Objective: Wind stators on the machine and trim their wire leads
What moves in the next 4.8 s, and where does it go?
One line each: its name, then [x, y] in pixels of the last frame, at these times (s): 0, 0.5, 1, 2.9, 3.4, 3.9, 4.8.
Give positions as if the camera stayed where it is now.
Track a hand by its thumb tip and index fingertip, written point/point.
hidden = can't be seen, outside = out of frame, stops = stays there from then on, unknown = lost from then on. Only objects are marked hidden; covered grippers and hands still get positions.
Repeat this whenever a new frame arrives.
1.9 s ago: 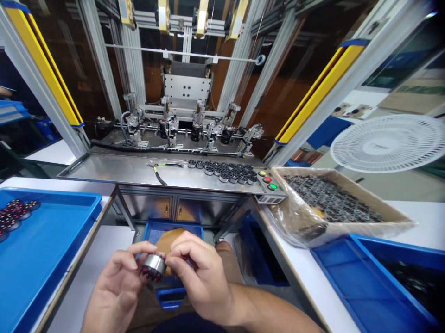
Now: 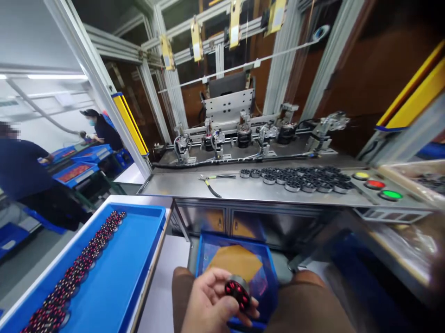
wound stator with red coils: [237, 292] [237, 284] [224, 272] hidden hidden [228, 301] [226, 267]
left hand: [233, 297]/[235, 280] [240, 298]/[236, 282] [224, 279]/[224, 265] unknown

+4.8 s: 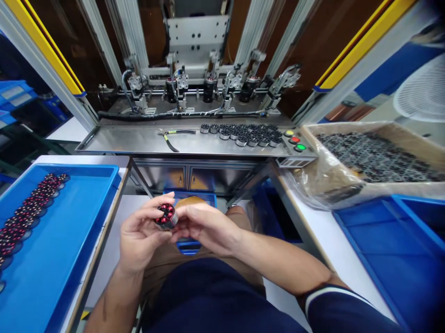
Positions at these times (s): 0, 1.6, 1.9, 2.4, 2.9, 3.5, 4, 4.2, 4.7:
wound stator with red coils: [166, 216] [180, 230] [167, 223] [145, 229] [130, 222] [148, 209] [151, 216] [152, 215] [154, 219]
green and black wire cutters: [171, 137] [171, 137] [171, 137] [171, 137] [172, 139] [192, 230] [186, 239] stops
left hand: [173, 234]/[163, 218] [177, 240]/[184, 222] [169, 232]/[171, 215] [147, 237]/[144, 219] [140, 233]/[117, 228] [151, 219]/[145, 208] [157, 225]/[151, 214] [157, 224]/[153, 214] [158, 230]/[153, 220]
right hand: [186, 213]/[170, 227] [194, 223]/[194, 229] [195, 220]/[198, 205] [175, 168]/[178, 170] [173, 147]/[173, 136] [194, 249]/[185, 225] [191, 256]/[173, 225] stops

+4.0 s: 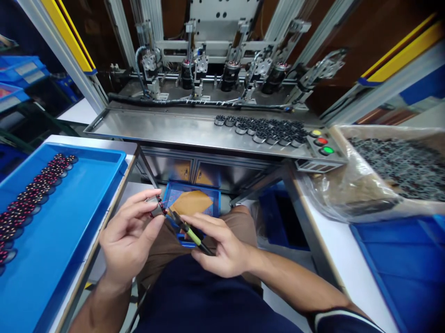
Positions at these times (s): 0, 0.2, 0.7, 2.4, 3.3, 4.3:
wound stator with red coils: [156, 207] [157, 207] [158, 210] hidden [159, 219] [129, 222]
green and black wire cutters: [191, 235] [191, 236] [191, 235] [204, 230] [195, 243] [211, 225]
right hand: [194, 253]/[178, 219] [194, 252]/[179, 220] [197, 254]/[178, 219] [212, 251]/[190, 219] [208, 280]/[177, 233] [215, 246]/[201, 221]

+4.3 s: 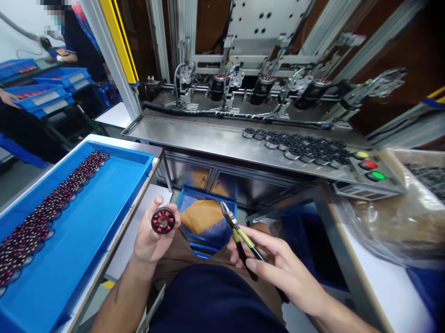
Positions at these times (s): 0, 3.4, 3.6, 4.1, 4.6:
green and black wire cutters: [241, 237] hidden hidden [210, 127] [210, 127]
left hand: [157, 229]/[165, 205] outside outside outside outside
right hand: [245, 259]/[229, 231] outside outside outside unknown

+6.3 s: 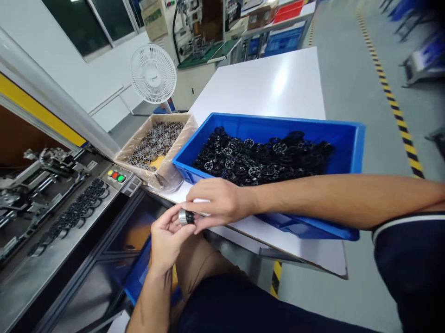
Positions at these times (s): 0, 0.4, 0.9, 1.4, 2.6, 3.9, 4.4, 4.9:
silver stator core: [183, 217] [169, 214] [173, 224] [179, 227] [182, 228] [181, 234] stops
black plastic end cap: [191, 217] [167, 218] [173, 226] [177, 228] [179, 229] hidden hidden hidden
left hand: [196, 225]/[185, 203] [177, 218]/[174, 201] [188, 231]/[177, 211] [195, 241]/[181, 214] [202, 244]/[189, 213] [193, 243]/[188, 212] [193, 236]/[190, 212] [192, 233]/[192, 215]
right hand: [192, 222]/[185, 203] [225, 166]/[222, 165] unknown

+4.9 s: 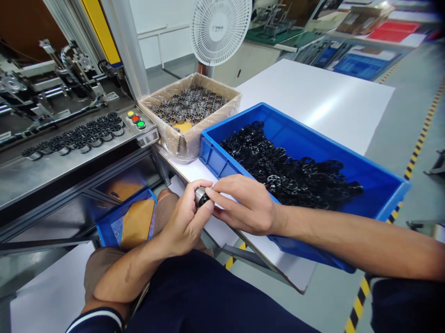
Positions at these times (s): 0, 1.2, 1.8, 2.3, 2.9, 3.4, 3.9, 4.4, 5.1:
silver stator core: [201, 196] [68, 170] [39, 166] [15, 163] stops
black plastic end cap: [205, 200] hidden hidden [13, 159] stops
silver stator core: hidden hidden hidden hidden hidden [168, 144] [194, 190] [199, 193] [198, 189]
black plastic end cap: hidden hidden hidden hidden [238, 159] [230, 140] [206, 190] [207, 196] [207, 194]
left hand: [210, 201]/[212, 185] [81, 171]/[80, 164] [35, 153]/[34, 148] [193, 130]/[192, 122] [193, 123]/[191, 117] [165, 141]/[166, 142] [204, 213]/[200, 184] [213, 216]/[207, 178] [209, 204]/[212, 174]
right hand: [211, 207]/[206, 198] [210, 202]/[204, 190] [237, 158]/[236, 158] [236, 172]/[236, 177] [232, 165]/[228, 162] [225, 148]/[227, 135] [207, 197]/[205, 180] [211, 202]/[203, 189] [206, 208]/[205, 186]

